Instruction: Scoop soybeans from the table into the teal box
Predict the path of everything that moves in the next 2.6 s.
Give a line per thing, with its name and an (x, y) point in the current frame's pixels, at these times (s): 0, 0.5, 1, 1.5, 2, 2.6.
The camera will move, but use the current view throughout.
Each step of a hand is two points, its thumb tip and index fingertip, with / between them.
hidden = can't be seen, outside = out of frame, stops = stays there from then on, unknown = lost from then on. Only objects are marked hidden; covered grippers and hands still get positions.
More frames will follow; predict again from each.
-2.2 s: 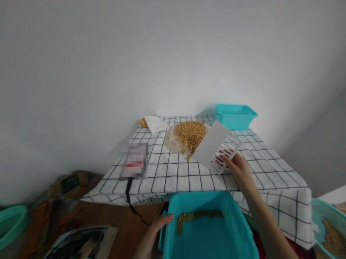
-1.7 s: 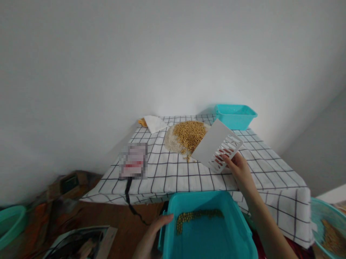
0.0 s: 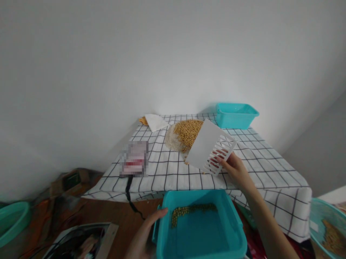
teal box with handles and soybeans inside: (199, 226) (198, 226) (200, 227) (202, 228) (204, 229) (207, 230)
left hand: (161, 226)/(162, 216) (162, 215)/(165, 214) (166, 223)/(164, 216) (165, 209)/(170, 213) (163, 213)/(169, 212) (169, 223)/(169, 215)

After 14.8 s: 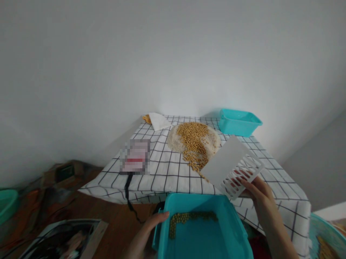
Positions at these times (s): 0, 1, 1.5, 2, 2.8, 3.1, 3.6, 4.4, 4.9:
white slotted plastic scraper: (231, 167) (225, 163) (225, 162) (225, 160) (223, 158) (223, 158) (223, 156) (216, 156) (217, 156)
left hand: (159, 236)/(163, 219) (158, 222)/(165, 217) (156, 226)/(163, 217) (157, 225)/(162, 218) (156, 230)/(161, 218) (161, 222)/(165, 220) (160, 214)/(167, 215) (160, 212)/(166, 217) (161, 218)/(166, 217)
right hand: (242, 179)/(237, 172) (233, 176)/(229, 169) (232, 174)/(229, 168) (231, 172)/(228, 166) (228, 171)/(226, 166) (228, 171)/(226, 167) (227, 169)/(225, 164) (222, 169)/(219, 163) (223, 169)/(221, 164)

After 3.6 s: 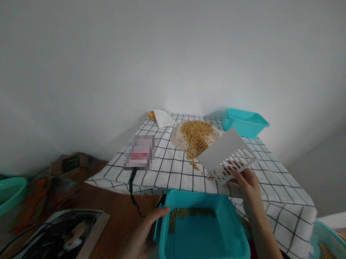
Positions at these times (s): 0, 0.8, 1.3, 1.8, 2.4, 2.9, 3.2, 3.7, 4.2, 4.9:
white slotted plastic scraper: (228, 156) (221, 156) (222, 155) (218, 155) (220, 155) (219, 155) (219, 154) (218, 151) (218, 153) (206, 146)
pile of soybeans: (197, 137) (197, 137) (196, 137) (196, 137) (196, 137) (196, 135) (196, 135) (196, 134) (196, 134) (190, 132)
left hand: (163, 210)/(170, 212) (164, 208)/(169, 213) (164, 213)/(169, 213) (165, 214)/(167, 213) (164, 232)/(166, 214) (160, 228)/(164, 213) (160, 231)/(162, 213) (160, 230)/(163, 213) (160, 220)/(165, 213) (162, 206)/(167, 212)
right hand: (232, 170)/(229, 164) (227, 169)/(224, 163) (227, 169)/(225, 164) (224, 168)/(222, 164) (225, 167)/(223, 165) (224, 168)/(222, 164) (224, 167)/(222, 162) (222, 164)/(220, 160) (222, 167)/(220, 162) (214, 157)/(212, 153)

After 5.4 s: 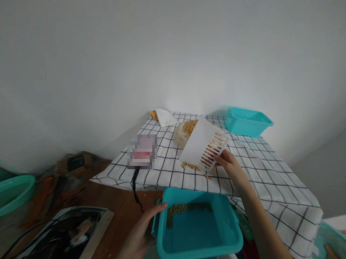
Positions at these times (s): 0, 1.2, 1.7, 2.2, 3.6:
white slotted plastic scraper: (204, 146) (202, 159) (232, 153) (247, 163) (239, 153)
teal box with handles and soybeans inside: (197, 222) (196, 222) (202, 225) hidden (209, 229)
pile of soybeans: (189, 129) (198, 127) (200, 138) stops
left hand: (165, 202)/(169, 205) (164, 201)/(169, 205) (166, 218)/(168, 209) unknown
right hand: (212, 155)/(210, 151) (215, 170)/(209, 166) (241, 168)/(237, 164) (258, 177)/(253, 172) (246, 164)/(244, 160)

